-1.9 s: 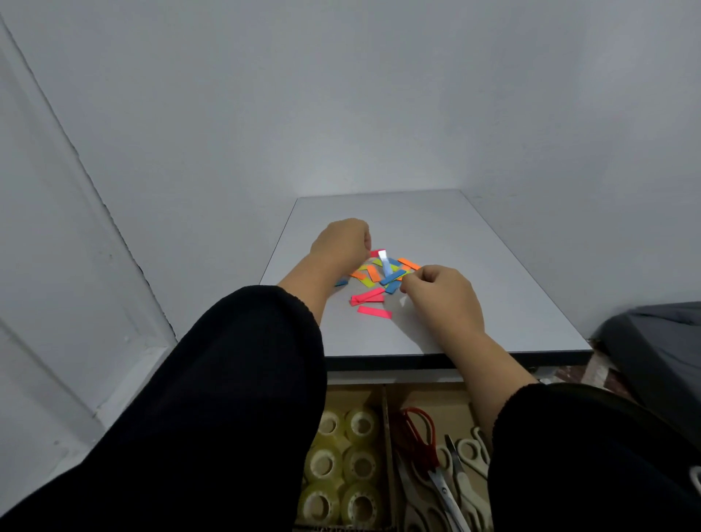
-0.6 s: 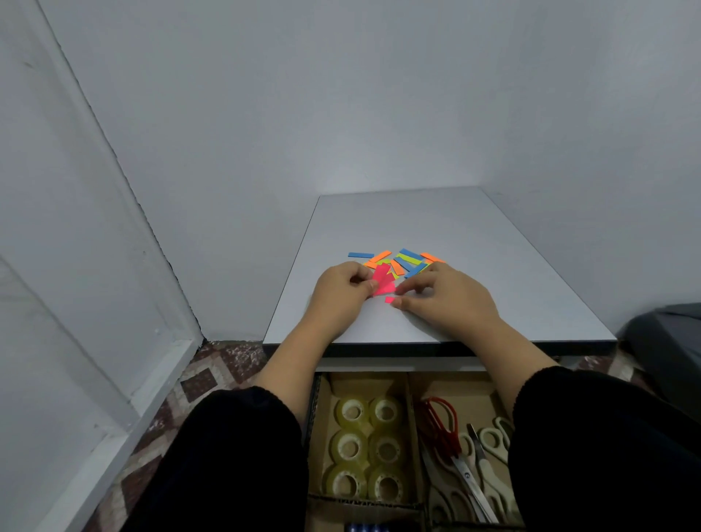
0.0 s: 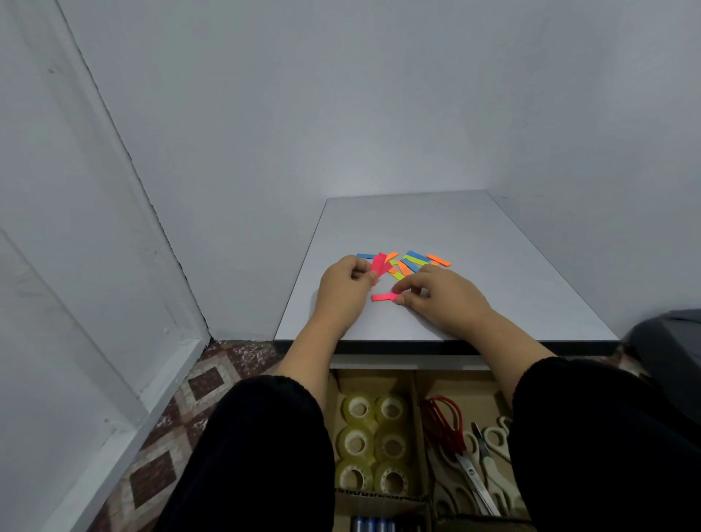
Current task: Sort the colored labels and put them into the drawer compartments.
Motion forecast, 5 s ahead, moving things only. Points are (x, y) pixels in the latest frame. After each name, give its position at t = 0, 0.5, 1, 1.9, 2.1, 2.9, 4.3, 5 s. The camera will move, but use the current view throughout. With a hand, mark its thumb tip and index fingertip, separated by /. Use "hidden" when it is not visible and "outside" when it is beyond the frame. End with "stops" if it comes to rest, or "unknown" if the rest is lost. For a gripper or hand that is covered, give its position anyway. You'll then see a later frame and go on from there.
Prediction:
bunch of pink labels: (380, 264) (390, 278) (449, 439) outside outside hidden hidden hidden
pink label strip: (384, 297) (406, 304) (511, 469) outside outside hidden hidden hidden
left hand: (372, 268)/(371, 268) (382, 282)/(380, 280) (439, 448)/(443, 450) outside outside (422, 506)/(446, 506) (432, 502)/(451, 504) (432, 503)/(450, 506)
right hand: (393, 293)/(391, 288) (416, 299)/(411, 297) (508, 468)/(519, 487) outside outside outside outside outside

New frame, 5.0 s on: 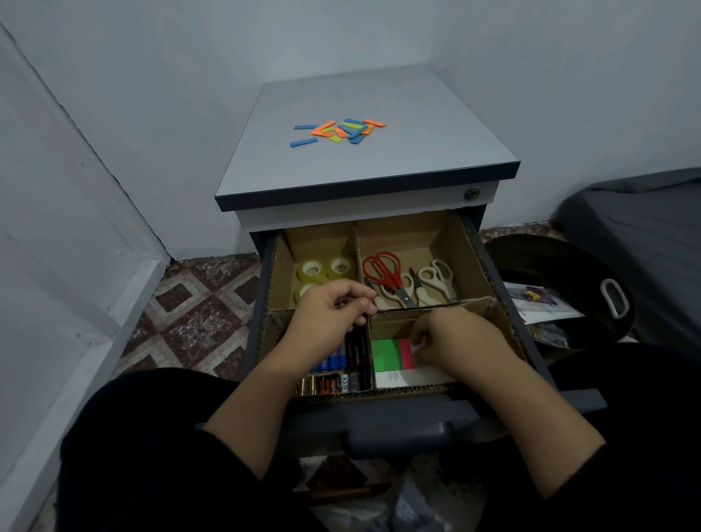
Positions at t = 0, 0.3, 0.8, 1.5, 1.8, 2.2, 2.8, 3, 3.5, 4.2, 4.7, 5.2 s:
pink label strip: hidden hidden hidden hidden (432, 355) (429, 362) (426, 357) (420, 354) stops
right hand: (414, 352)/(407, 343) (470, 337)/(468, 340) (462, 338)/(451, 342) (467, 333)/(453, 341) (443, 351)/(434, 337) (424, 362)/(425, 338) (430, 355)/(426, 348) (428, 349)/(417, 343) (427, 346)/(414, 342) (462, 336)/(458, 337) (463, 340)/(466, 346) (448, 370)/(419, 345)

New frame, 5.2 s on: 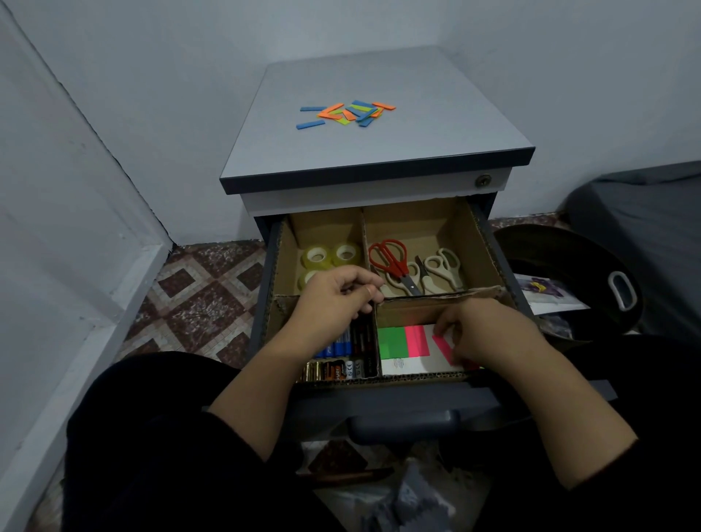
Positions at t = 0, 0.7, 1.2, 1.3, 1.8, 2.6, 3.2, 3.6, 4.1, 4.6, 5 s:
pink label strip: (444, 348) (430, 340) (429, 340) (430, 339) (431, 339) hidden hidden hidden hidden hidden hidden
right hand: (453, 359)/(425, 334) (430, 347)/(417, 321) (432, 343)/(417, 322) (437, 338)/(421, 327) (473, 327)/(469, 327) (424, 349)/(419, 343) (418, 353)/(401, 327) (415, 352)/(400, 324) (423, 337)/(399, 323) (419, 335)/(406, 329) (419, 339)/(405, 326)

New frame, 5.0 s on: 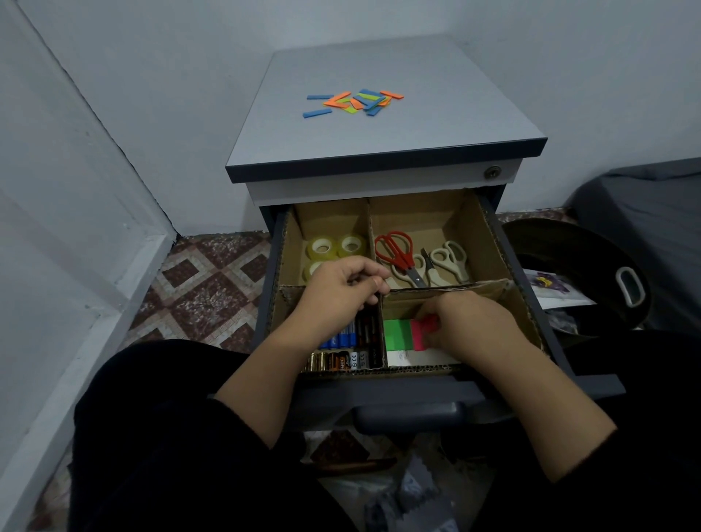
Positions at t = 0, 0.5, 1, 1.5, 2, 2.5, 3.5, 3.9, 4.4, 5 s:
left hand: (378, 277)/(392, 274) (378, 278)/(392, 274) (378, 277)/(391, 273) (379, 278)/(393, 273) (378, 278)/(392, 273) (380, 278)/(395, 276) (418, 339)/(413, 350) (417, 337)/(420, 342) (422, 337)/(422, 337) (425, 340)/(414, 345)
right hand: (425, 332)/(410, 318) (474, 322)/(471, 323) (474, 323)/(479, 327) (480, 320)/(482, 328) (434, 331)/(430, 331) (450, 324)/(428, 320) (427, 342)/(412, 315) (429, 335)/(419, 311) (439, 333)/(430, 315) (444, 329)/(428, 316)

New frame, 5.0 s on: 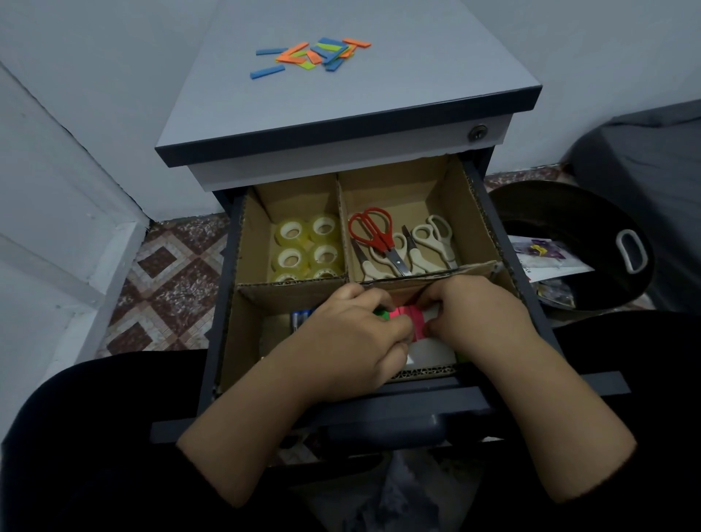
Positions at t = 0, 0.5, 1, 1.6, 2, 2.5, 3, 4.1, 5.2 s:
left hand: (402, 338)/(393, 342) (406, 338)/(400, 339) (404, 336)/(401, 338) (407, 339)/(404, 338) (405, 338)/(400, 338) (406, 337)/(401, 337) (410, 345)/(406, 349) (401, 330)/(401, 322) (314, 252)/(337, 264)
right hand: (427, 319)/(410, 305) (428, 315)/(405, 300) (425, 313)/(403, 301) (429, 317)/(406, 303) (426, 315)/(405, 303) (427, 316)/(406, 303) (425, 316)/(404, 302) (416, 317)/(398, 302) (412, 325)/(394, 314)

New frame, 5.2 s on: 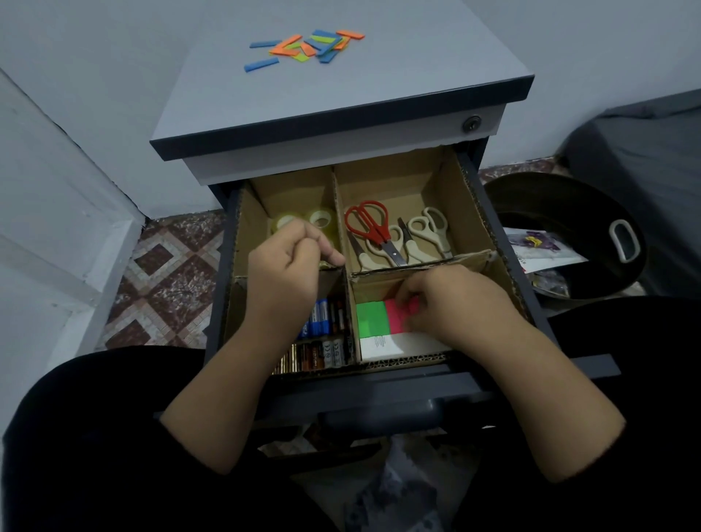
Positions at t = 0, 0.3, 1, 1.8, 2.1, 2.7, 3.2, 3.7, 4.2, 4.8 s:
left hand: (310, 243)/(333, 254) (314, 245)/(336, 258) (313, 243)/(336, 258) (317, 242)/(339, 259) (317, 242)/(339, 258) (319, 244)/(341, 259) (319, 245)/(341, 260) (341, 262)/(364, 268) (285, 147)/(306, 124) (250, 52)/(252, 38)
right hand: (408, 314)/(390, 304) (390, 342)/(375, 335) (437, 299)/(430, 304) (416, 307)/(409, 308) (405, 316)/(390, 299) (409, 308)/(399, 292) (414, 308)/(402, 291) (389, 301)/(387, 306) (358, 154)/(351, 162) (375, 37)/(377, 44)

